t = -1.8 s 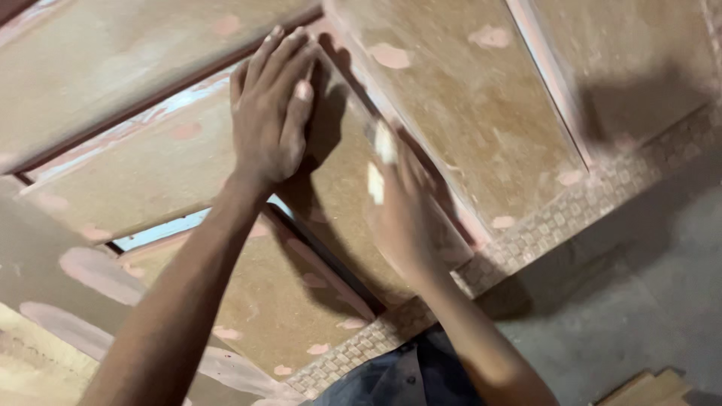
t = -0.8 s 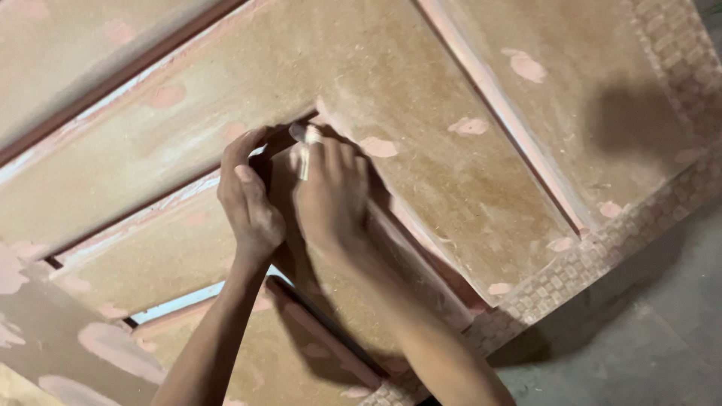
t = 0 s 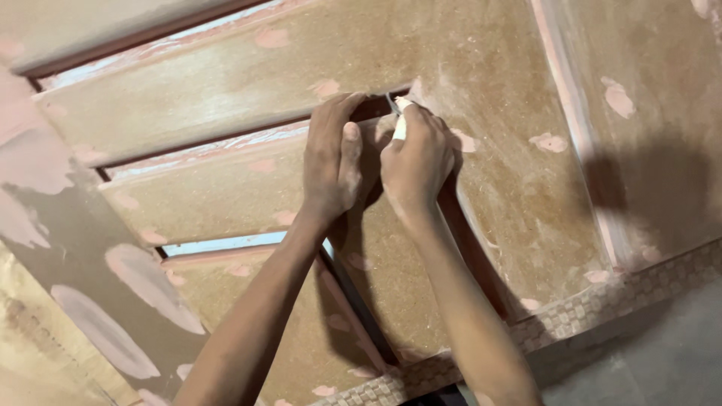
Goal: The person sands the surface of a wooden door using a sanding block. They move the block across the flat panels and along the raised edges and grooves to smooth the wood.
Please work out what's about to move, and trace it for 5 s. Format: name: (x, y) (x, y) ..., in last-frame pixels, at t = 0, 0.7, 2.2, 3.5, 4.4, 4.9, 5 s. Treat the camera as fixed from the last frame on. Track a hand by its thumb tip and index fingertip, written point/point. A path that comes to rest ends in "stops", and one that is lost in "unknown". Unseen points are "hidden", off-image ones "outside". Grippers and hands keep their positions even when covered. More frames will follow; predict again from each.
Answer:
folded gray sandpaper: (393, 105) (428, 139) (417, 135) (509, 334) outside outside outside
left hand: (353, 124)/(358, 96) (357, 125)/(356, 95) (350, 126)/(335, 83) (422, 164)/(408, 145) (477, 359)/(482, 316) (270, 313)/(229, 286) (221, 308)/(189, 284)
right hand: (401, 132)/(398, 114) (418, 125)/(397, 104) (409, 122)/(389, 116) (518, 330)/(497, 305) outside outside/(519, 389) (505, 403)/(485, 376)

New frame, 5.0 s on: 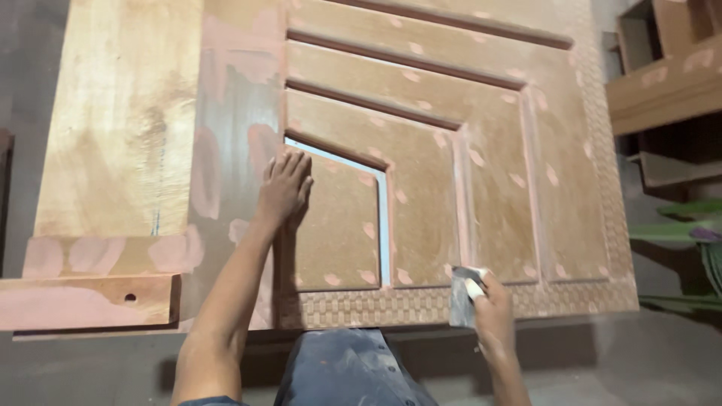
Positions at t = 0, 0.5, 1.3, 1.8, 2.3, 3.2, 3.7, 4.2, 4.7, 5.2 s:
folded gray sandpaper: (463, 297) (338, 160) (330, 153) (306, 147) (316, 151) (316, 155) (336, 156) (346, 148) (357, 165) (328, 164)
left hand: (312, 179)/(307, 155) (275, 141)/(244, 124) (267, 134)/(235, 117) (268, 132)/(236, 116) (266, 134)/(236, 119) (265, 135)/(235, 118) (264, 136)/(233, 121) (268, 138)/(236, 121) (264, 135)/(234, 119) (263, 138)/(244, 122)
right hand: (470, 288)/(462, 269) (338, 168)/(334, 160) (333, 173)/(333, 161) (306, 161)/(304, 147) (290, 159)/(288, 149) (321, 172)/(318, 160) (339, 166)/(339, 152) (335, 160)/(343, 144) (330, 170)/(343, 153) (299, 186)/(303, 159)

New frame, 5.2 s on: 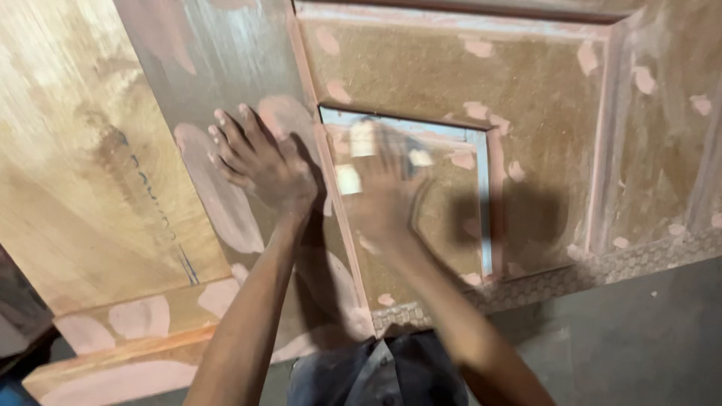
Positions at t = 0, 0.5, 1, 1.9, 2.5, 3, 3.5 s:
folded gray sandpaper: (390, 144) (367, 155) (396, 135) (374, 123) (422, 155) (430, 149) (388, 132)
left hand: (282, 130)/(240, 107) (276, 141)/(256, 114) (280, 142)/(258, 115) (362, 142)/(371, 109) (450, 188)/(449, 144) (449, 191)/(448, 144) (391, 169)/(391, 124)
right hand: (357, 189)/(350, 144) (358, 203)/(343, 159) (355, 181)/(350, 148) (501, 89)/(515, 76) (498, 87)/(533, 62) (502, 83)/(536, 58) (507, 85)/(534, 65)

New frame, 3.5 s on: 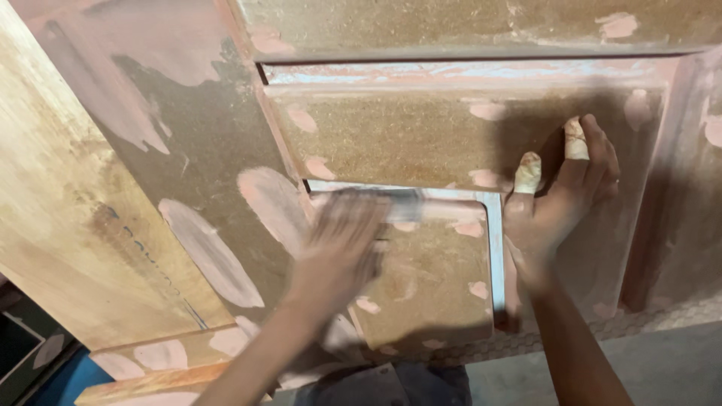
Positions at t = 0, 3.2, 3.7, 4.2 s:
folded gray sandpaper: (384, 206) (364, 206) (367, 208) (362, 214)
right hand: (528, 158)/(567, 129) (372, 231)/(373, 197) stops

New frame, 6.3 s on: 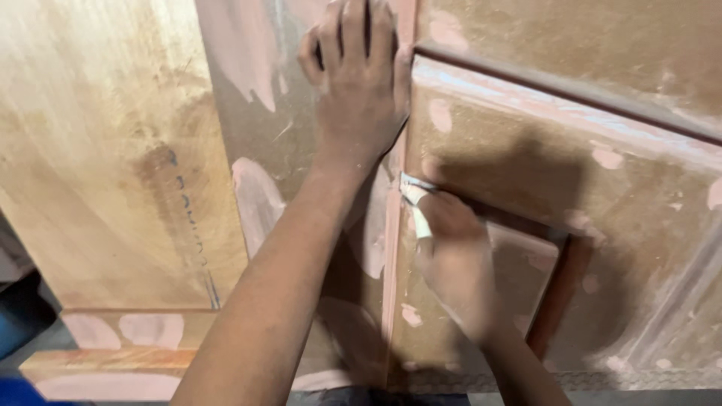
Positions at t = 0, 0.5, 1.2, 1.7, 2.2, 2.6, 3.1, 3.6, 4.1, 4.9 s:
folded gray sandpaper: (415, 196) (417, 198) (410, 191) (433, 209) (430, 206) (434, 212) (438, 213) (543, 257) (407, 273) (424, 205)
left hand: (404, 50)/(381, 4) (408, 49)/(387, 5) (405, 51)/(386, 0) (403, 51)/(389, 6) (405, 48)/(391, 11) (405, 47)/(387, 4) (404, 50)/(386, 9) (400, 51)/(383, 9) (431, 130)/(423, 101) (443, 246)/(466, 213)
right hand: (431, 234)/(420, 204) (435, 219)/(428, 194) (409, 214)/(411, 192) (412, 211)/(411, 198) (420, 226)/(413, 196) (456, 256)/(455, 198) (455, 242)/(449, 216) (496, 276)/(502, 237) (423, 297)/(421, 273) (674, 246)/(717, 232)

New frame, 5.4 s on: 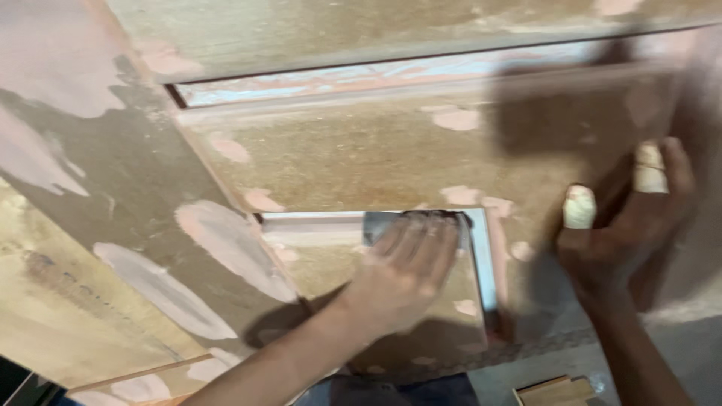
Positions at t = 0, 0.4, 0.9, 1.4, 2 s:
folded gray sandpaper: (400, 229) (413, 228) (419, 226) (430, 229) (416, 237)
left hand: (415, 269)/(430, 235) (431, 261)/(444, 224) (466, 253)/(475, 228) (463, 255)/(479, 230) (444, 251)/(453, 231)

